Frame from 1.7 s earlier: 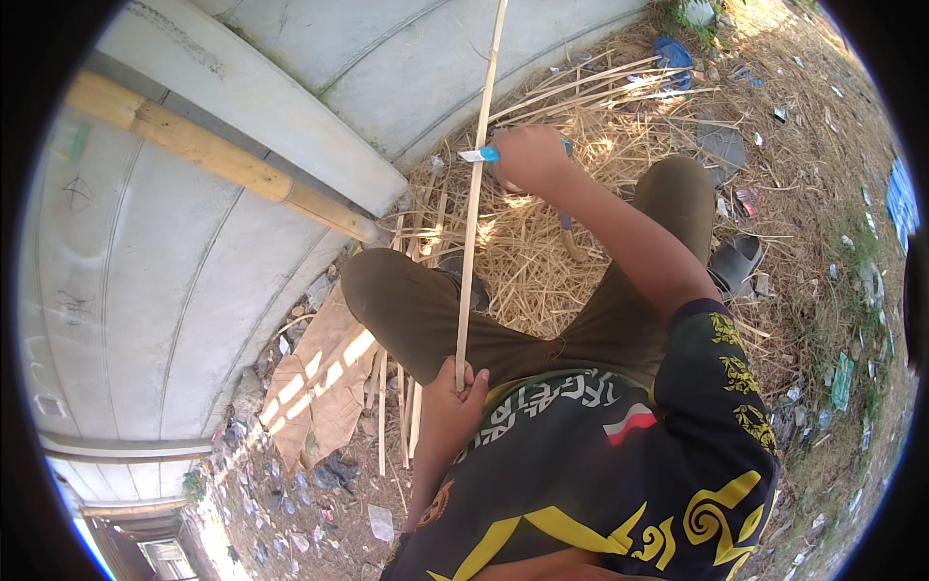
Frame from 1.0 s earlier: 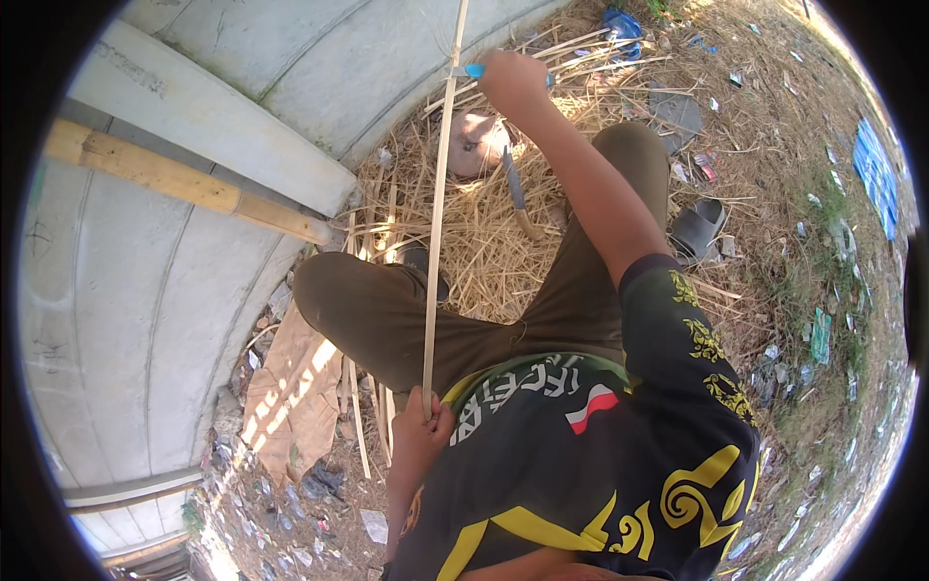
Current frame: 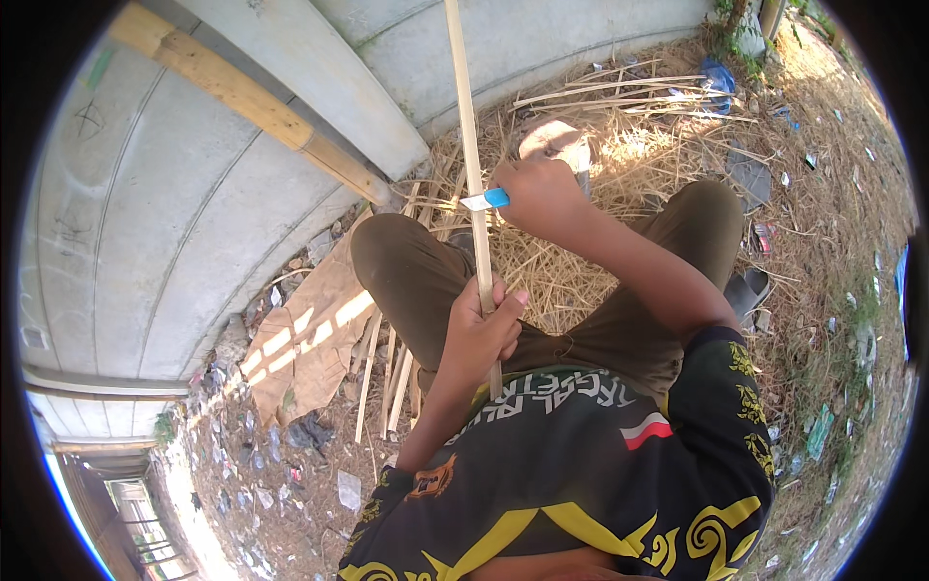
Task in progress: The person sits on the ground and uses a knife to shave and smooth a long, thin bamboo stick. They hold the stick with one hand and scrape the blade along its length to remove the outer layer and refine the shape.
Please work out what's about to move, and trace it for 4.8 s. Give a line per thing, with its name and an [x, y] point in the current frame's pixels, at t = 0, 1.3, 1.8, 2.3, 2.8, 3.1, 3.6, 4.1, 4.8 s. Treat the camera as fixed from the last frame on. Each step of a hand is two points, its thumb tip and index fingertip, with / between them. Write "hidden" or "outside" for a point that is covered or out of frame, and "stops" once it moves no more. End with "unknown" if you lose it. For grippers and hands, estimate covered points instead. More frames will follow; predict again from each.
long thin bamboo strip: [475, 189] [479, 128] [504, 121] [555, 146] [510, 161] [474, 150] [476, 132] [515, 151] [486, 131]
blue utility knife: [502, 198] [506, 143] [528, 96] [597, 51] [564, 93] [500, 143] [496, 135] [541, 89] [509, 128]
left hand: [522, 295]/[495, 299] [521, 255]/[498, 254] [535, 282]/[519, 278] [525, 346]/[509, 344] [468, 389]/[447, 385] [488, 340]/[464, 337] [513, 307]/[493, 304] [507, 344]/[491, 341] [494, 322]/[477, 320]
right hand: [504, 194]/[509, 188] [512, 138]/[519, 134] [528, 98]/[533, 96] [598, 61]/[597, 67] [550, 98]/[554, 104] [509, 146]/[514, 142] [509, 131]/[514, 132] [551, 100]/[554, 104] [524, 131]/[527, 132]

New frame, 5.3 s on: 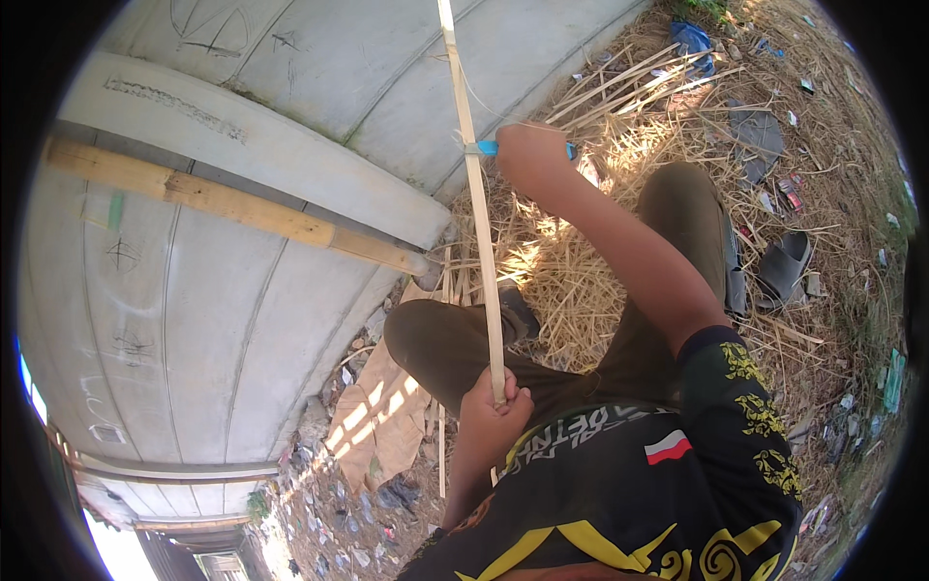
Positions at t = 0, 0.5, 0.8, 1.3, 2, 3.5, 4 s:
long thin bamboo strip: [479, 203] [505, 241] [486, 246] [443, 226] [446, 248] [413, 221] [477, 188]
blue utility knife: [493, 148] [527, 113] [509, 155] [479, 223] [477, 228] [471, 244] [509, 139]
left hand: [526, 393]/[509, 394] [524, 449]/[506, 447] [519, 445]/[499, 442] [520, 361]/[491, 358] [514, 337]/[490, 335] [463, 299]/[482, 312] [519, 320]/[535, 336]
right hand: [508, 151]/[512, 154] [537, 125]/[540, 128] [516, 168]/[521, 168] [484, 218]/[487, 217] [477, 225]/[488, 225] [470, 231]/[478, 229] [510, 151]/[517, 149]

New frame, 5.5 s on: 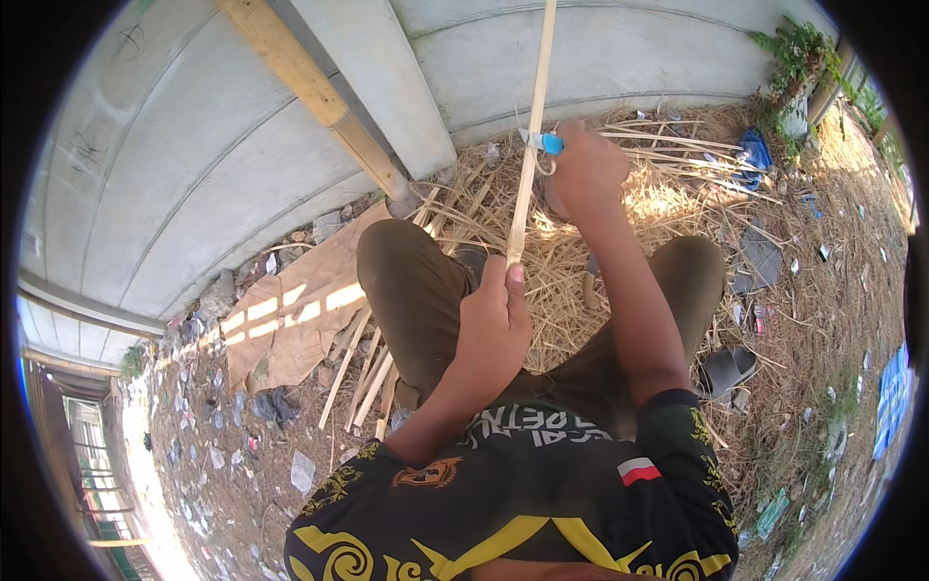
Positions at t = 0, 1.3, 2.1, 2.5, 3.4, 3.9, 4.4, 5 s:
long thin bamboo strip: [533, 145] [530, 160] [554, 186] [516, 161] [528, 143] [546, 140] [510, 121] [536, 122]
blue utility knife: [556, 145] [574, 175] [607, 171] [587, 157] [535, 178] [549, 178] [519, 211] [539, 207]
left hand: [517, 267]/[511, 286] [491, 331]/[495, 350] [475, 373]/[476, 390] [467, 348]/[470, 367] [501, 297]/[500, 319] [513, 303]/[518, 333] [498, 275]/[510, 308] [516, 275]/[526, 313]
right hand: [560, 145]/[565, 147] [528, 160]/[534, 178] [585, 121]/[589, 142] [581, 159]/[597, 160] [550, 178]/[554, 181] [548, 184]/[558, 180] [512, 204]/[522, 200] [530, 193]/[545, 186]

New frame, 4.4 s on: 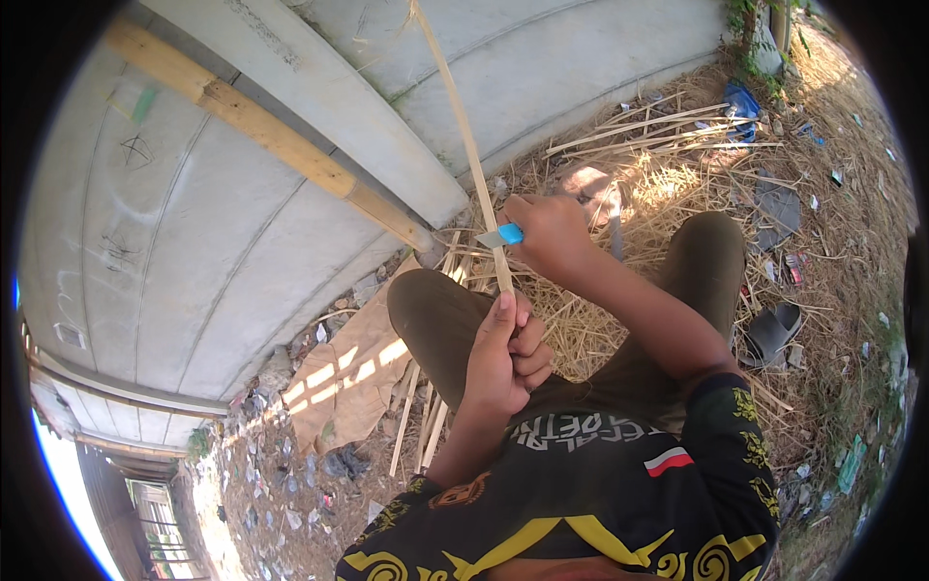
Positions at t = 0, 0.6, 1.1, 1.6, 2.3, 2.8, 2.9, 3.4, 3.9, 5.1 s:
long thin bamboo strip: [473, 160] [493, 154] [519, 161] [585, 178] [615, 192] [609, 204] [606, 214] [560, 163] [518, 167] [527, 218]
blue utility knife: [514, 234] [527, 225] [549, 188] [600, 129] [644, 98] [663, 74] [671, 67] [573, 135] [531, 196] [576, 162]
left hand: [501, 294]/[519, 321] [513, 290]/[531, 321] [530, 308]/[547, 342] [562, 347]/[567, 382] [569, 370]/[565, 402] [551, 395]/[543, 423] [543, 399]/[535, 427] [525, 303]/[529, 321] [515, 236]/[508, 239] [487, 344]/[480, 342]
right hand: [507, 229]/[514, 224] [516, 215]/[526, 205] [532, 185]/[540, 176] [580, 129]/[587, 125] [621, 89]/[628, 101] [642, 69]/[654, 79] [655, 69]/[662, 77] [583, 145]/[587, 148] [545, 199]/[547, 200] [571, 178]/[575, 180]

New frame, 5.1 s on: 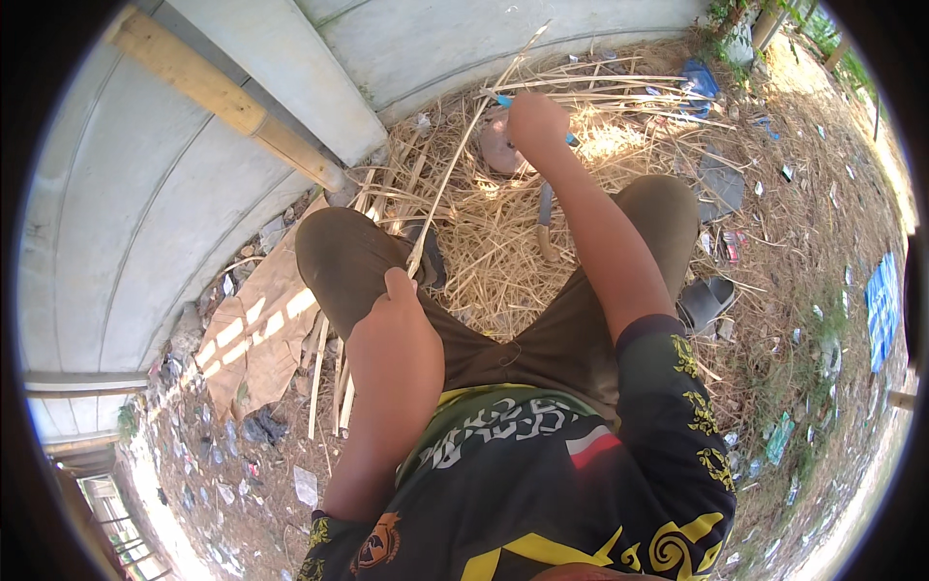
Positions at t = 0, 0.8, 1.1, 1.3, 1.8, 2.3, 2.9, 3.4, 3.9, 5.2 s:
long thin bamboo strip: [454, 160] [479, 167] [497, 197] [498, 198] [429, 168] [434, 176] [436, 174] [436, 185] [441, 194] [474, 193]
blue utility knife: [511, 105] [484, 192] [504, 184] [507, 184] [488, 152] [484, 156] [476, 164] [484, 149] [499, 143] [562, 90]
left hand: [400, 313]/[393, 311] [438, 327]/[428, 329] [463, 296]/[470, 300] [475, 248]/[497, 258] [442, 210]/[452, 228] [438, 225]/[438, 231] [436, 233]/[433, 241] [433, 254]/[430, 260] [437, 272]/[433, 273] [425, 359]/[426, 354]
right hand: [503, 122]/[506, 124] [487, 112]/[487, 137] [498, 111]/[501, 140] [506, 109]/[505, 142] [472, 131]/[485, 134] [479, 139]/[486, 142] [471, 158]/[474, 159] [482, 142]/[484, 145] [496, 131]/[498, 133] [534, 105]/[535, 109]

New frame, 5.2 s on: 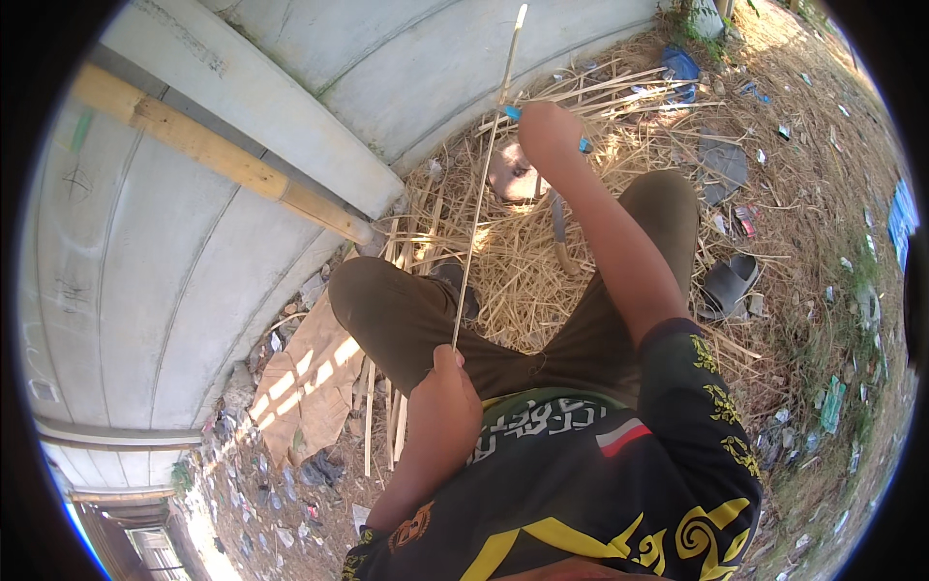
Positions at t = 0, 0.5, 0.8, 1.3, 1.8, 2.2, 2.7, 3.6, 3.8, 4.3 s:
long thin bamboo strip: [476, 218] [470, 236] [451, 260] [469, 251] [440, 234] [411, 122] [395, 111] [381, 122] [379, 127] [371, 127]
blue utility knife: [520, 116] [516, 138] [493, 196] [551, 264] stops
machete with wooden handle: [557, 221] [557, 221] [557, 221] [554, 193] [556, 204] [563, 172] [538, 149] [485, 125] [502, 147] [449, 117]
left hand: [454, 365]/[455, 361] [448, 389]/[452, 392] [445, 359]/[456, 369] [452, 321]/[463, 301] [392, 246]/[443, 235] [415, 95]/[415, 109] [272, 157]/[354, 116] [268, 124]/[327, 117] [272, 125]/[331, 120] [263, 132]/[323, 125]
right hand: [523, 131]/[526, 133] [518, 149]/[522, 147] [498, 216]/[510, 211] [557, 240]/[563, 235] [564, 249]/[574, 254] [553, 210]/[551, 224] [528, 212]/[528, 228] [495, 205]/[507, 213] [513, 217]/[523, 228] [481, 202]/[493, 205]

